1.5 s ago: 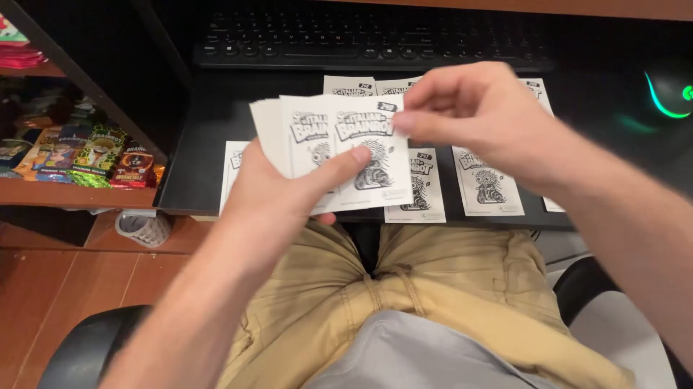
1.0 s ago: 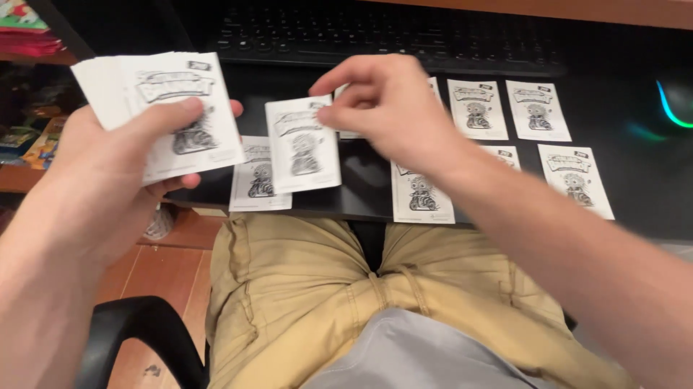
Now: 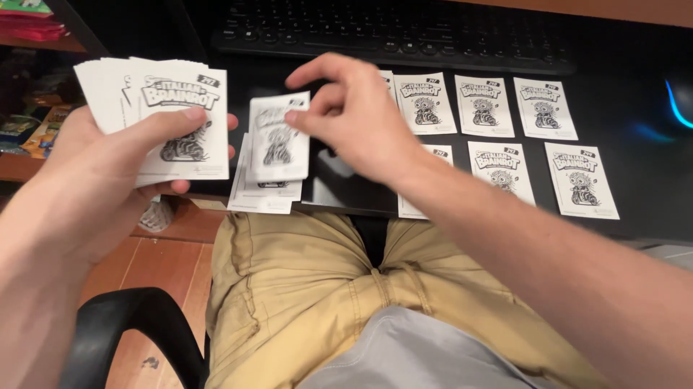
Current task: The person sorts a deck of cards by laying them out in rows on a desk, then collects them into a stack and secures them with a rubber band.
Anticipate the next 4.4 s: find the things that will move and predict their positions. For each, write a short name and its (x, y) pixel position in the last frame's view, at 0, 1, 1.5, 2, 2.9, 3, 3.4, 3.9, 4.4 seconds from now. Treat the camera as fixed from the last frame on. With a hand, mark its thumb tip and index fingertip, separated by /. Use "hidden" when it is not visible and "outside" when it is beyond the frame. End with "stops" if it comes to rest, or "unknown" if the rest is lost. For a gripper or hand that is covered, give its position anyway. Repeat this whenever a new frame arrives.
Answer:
deck of white printed cards: (160, 121) (307, 157) (354, 177) (365, 176) (383, 176) (385, 177) (365, 175) (361, 166) (325, 153)
white Italian Brainrot card: (278, 137) (278, 149) (278, 157) stops
white Italian Brainrot card: (182, 124) (426, 172) stops
white Italian Brainrot card: hidden (329, 159) (453, 152) (506, 174) stops
white Italian Brainrot card: hidden hidden (376, 174) (407, 174) (594, 171) (584, 169) stops
white Italian Brainrot card: hidden hidden hidden hidden (412, 174) (418, 176) (427, 180) (483, 99) (483, 99)
white Italian Brainrot card: hidden hidden hidden hidden hidden hidden hidden (392, 159) (389, 143)
left hand: (204, 115)/(210, 115) (330, 151)/(335, 142) (380, 169)/(378, 157) (389, 169)/(381, 149) (402, 171)/(407, 156) (410, 172)/(411, 153) (411, 182)/(412, 153) (377, 159)/(367, 156) (348, 142)/(351, 142)
right hand: (283, 117)/(289, 89) (418, 157)/(425, 130) (466, 135)/(474, 122) (497, 125)/(500, 121) (581, 157)/(591, 127) (582, 152)/(604, 118) (437, 173)/(448, 181) (483, 97)/(515, 59) (408, 95)/(416, 101)

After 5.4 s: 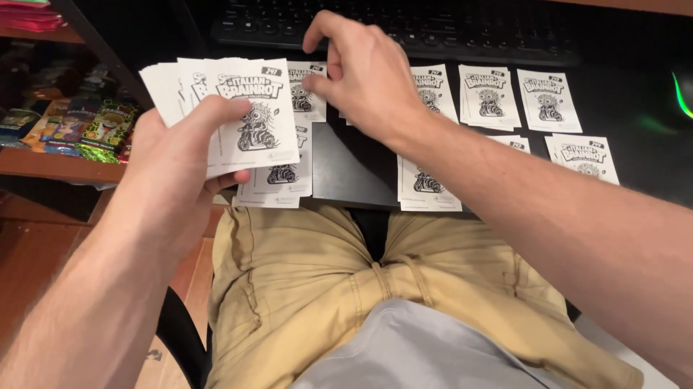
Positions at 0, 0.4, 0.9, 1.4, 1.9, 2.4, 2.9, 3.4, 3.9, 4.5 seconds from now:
deck of white printed cards: (225, 115) (222, 121) (258, 137) (340, 167) (361, 166) (341, 168) (278, 149) (244, 142) stops
white Italian Brainrot card: (256, 112) (336, 98) (348, 174) (348, 174) (348, 174) (348, 174) (348, 174) (348, 174) (348, 174) hidden
white Italian Brainrot card: hidden (247, 119) (308, 136) (562, 85) (555, 106) stops
white Italian Brainrot card: hidden hidden hidden (365, 169) (392, 169) (396, 173) (444, 100) (299, 70) (298, 81) (298, 81)
white Italian Brainrot card: hidden hidden hidden hidden hidden hidden (305, 149) (277, 138) (303, 145) (348, 174)
left hand: (243, 102)/(236, 91) (238, 103)/(249, 96) (292, 135)/(298, 123) (373, 162)/(371, 149) (384, 156)/(384, 148) (385, 168)/(381, 141) (308, 147)/(308, 132) (261, 131)/(267, 120) (285, 139)/(283, 116) (273, 135)/(275, 127)
right hand: (305, 84)/(311, 57) (338, 79)/(352, 76) (351, 108)/(350, 111) (560, 72)/(583, 41) (572, 70)/(597, 73) (398, 147)/(427, 162) (455, 86)/(460, 56) (303, 54)/(311, 35) (276, 96)/(313, 116) (348, 142)/(358, 138)

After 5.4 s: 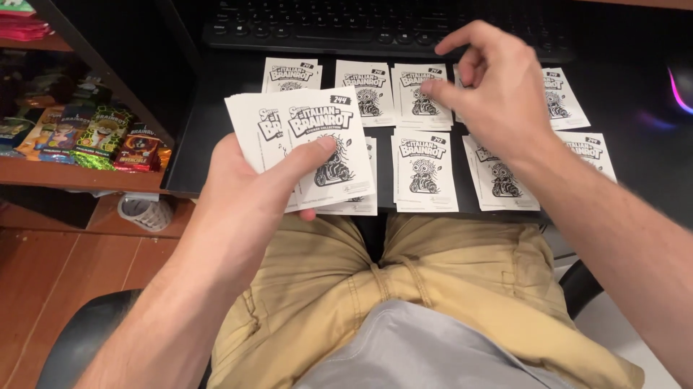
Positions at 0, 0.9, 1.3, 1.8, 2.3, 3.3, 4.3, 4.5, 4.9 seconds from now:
deck of white printed cards: (303, 148) (347, 163) (380, 157) (392, 185) (378, 180) (336, 179) (292, 154) (267, 150) (171, 145)
white Italian Brainrot card: (421, 95) (441, 91) stops
white Italian Brainrot card: (328, 145) (550, 168) (592, 172) (599, 175) stops
white Italian Brainrot card: hidden (385, 163) (432, 155) (461, 196) (523, 168) (514, 176) stops
white Italian Brainrot card: hidden hidden hidden hidden (404, 185) (428, 170) (428, 177) stops
white Italian Brainrot card: hidden hidden hidden hidden hidden (360, 181) (371, 90) stops
white Italian Brainrot card: hidden hidden hidden hidden hidden hidden (327, 151) (334, 136) (260, 150)
left hand: (331, 140)/(334, 133) (372, 158)/(367, 142) (403, 147)/(401, 130) (444, 187)/(418, 166) (400, 177)/(391, 170) (361, 167)/(354, 157) (315, 145)/(318, 128) (316, 143)/(313, 127) (234, 153)/(216, 136)

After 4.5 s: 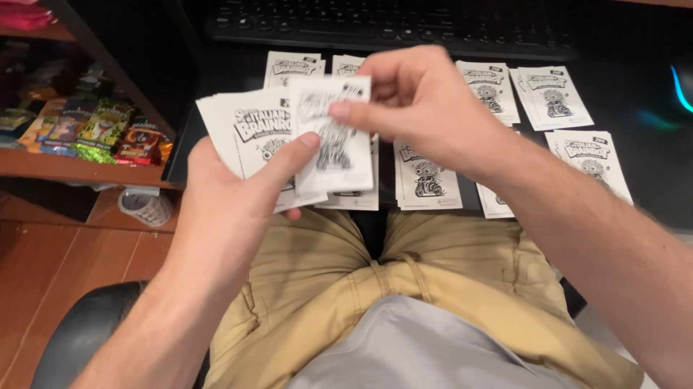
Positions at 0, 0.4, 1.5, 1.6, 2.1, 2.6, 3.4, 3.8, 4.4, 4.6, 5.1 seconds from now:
deck of white printed cards: (265, 146) (169, 140) (275, 131) (278, 134) (258, 161) (271, 143) (379, 183) (388, 181) (324, 173) (308, 173) (281, 155)
white Italian Brainrot card: (331, 132) (258, 145) hidden hidden (260, 161) (260, 161) (260, 161) (260, 161) (260, 161) (260, 161) hidden
white Italian Brainrot card: hidden (182, 146) (325, 137) (329, 140) (517, 65) (660, 109) (582, 155) stops
white Italian Brainrot card: hidden hidden hidden hidden hidden (304, 146) (442, 185) (511, 162) (495, 175) stops
white Italian Brainrot card: hidden hidden hidden hidden hidden hidden hidden (420, 178) (443, 137) (426, 167) (418, 166)
white Italian Brainrot card: hidden hidden hidden hidden hidden hidden hidden hidden (348, 173) (334, 173) (376, 67)
left hand: (313, 139)/(311, 123) (232, 149)/(214, 132) (330, 127)/(327, 114) (335, 130)/(332, 117) (263, 175)/(244, 205) (305, 141)/(312, 136) (433, 189)/(413, 155) (410, 174)/(391, 170) (357, 165)/(372, 150) (343, 169)/(337, 153) (312, 150)/(314, 136)
right hand: (330, 114)/(333, 118) (354, 105)/(355, 110) (338, 124)/(355, 129) (338, 127)/(361, 130) (537, 51)/(542, 27) (680, 73)/(676, 63) (432, 160)/(436, 171) (507, 142)/(508, 121) (448, 122)/(449, 94) (428, 151)/(435, 123) (388, 67)/(395, 50)

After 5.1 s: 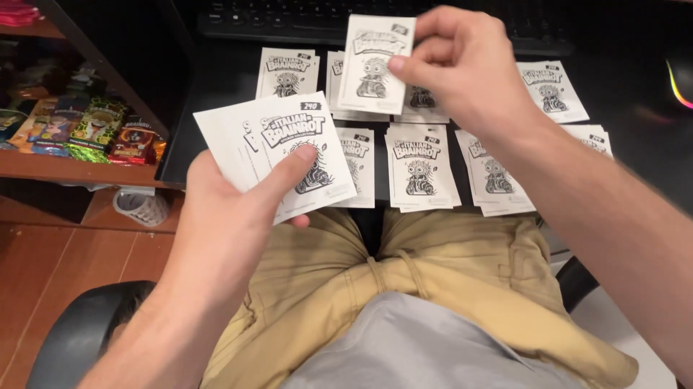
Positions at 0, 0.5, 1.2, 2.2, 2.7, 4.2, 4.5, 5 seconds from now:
deck of white printed cards: (279, 153) (277, 148) (164, 137) (81, 133) (137, 123) (317, 117) (315, 116) (262, 112)
white Italian Brainrot card: (376, 65) (356, 68) stops
white Italian Brainrot card: (305, 152) (314, 145) (271, 164) hidden hidden hidden hidden hidden
white Italian Brainrot card: hidden hidden (200, 133) (262, 148) (272, 155) stops
white Italian Brainrot card: hidden hidden hidden (164, 146) (219, 146) (568, 89) stops
white Italian Brainrot card: hidden hidden hidden hidden hidden (339, 117) (342, 115) (355, 131)
left hand: (311, 148)/(313, 134) (307, 144)/(304, 130) (177, 121)/(179, 111) (137, 117)/(117, 98) (204, 116)/(200, 95) (343, 104)/(340, 100) (347, 107)/(336, 96) (289, 97)/(292, 89)
right hand: (387, 64)/(395, 48) (346, 41)/(353, 62) (265, 146)/(261, 111) (260, 123)/(264, 104) (234, 105)/(273, 121) (436, 56)/(448, 31) (421, 42)/(429, 46) (356, 113)/(358, 83)

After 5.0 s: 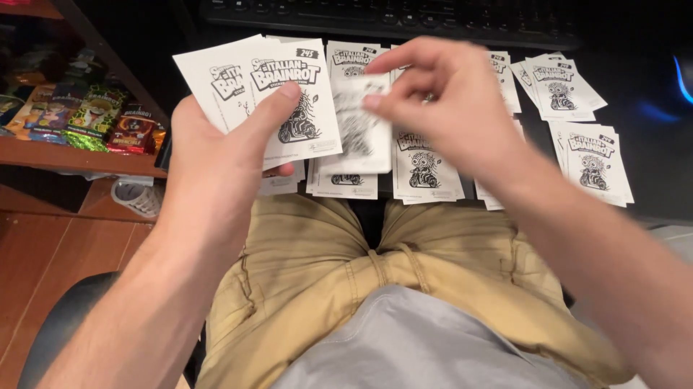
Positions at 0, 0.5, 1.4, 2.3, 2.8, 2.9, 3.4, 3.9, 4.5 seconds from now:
deck of white printed cards: (265, 103) (251, 111) (255, 20) (601, 228) (417, 85) (371, 73) (329, 114) (347, 116) (344, 127)
white Italian Brainrot card: (358, 124) (350, 156) (350, 156) (350, 156) (350, 156) (350, 156) hidden hidden hidden
white Italian Brainrot card: (296, 99) (321, 105) (299, 73) (301, 43) stops
white Italian Brainrot card: hidden hidden hidden (604, 234) (435, 83) (403, 72) (417, 108) (490, 75) (491, 77)
white Italian Brainrot card: hidden hidden hidden hidden hidden hidden hidden (391, 117) (484, 75)
left hand: (293, 87)/(295, 80) (296, 97)/(307, 89) (264, 61)/(256, 33) (656, 211)/(684, 247) (456, 57)/(475, 40) (422, 55)/(426, 33) (373, 102)/(384, 88) (373, 112)/(367, 96) (369, 121)/(388, 118)
right hand: (360, 106)/(363, 75) (332, 88)/(357, 97) (418, 58)/(414, 76) unknown

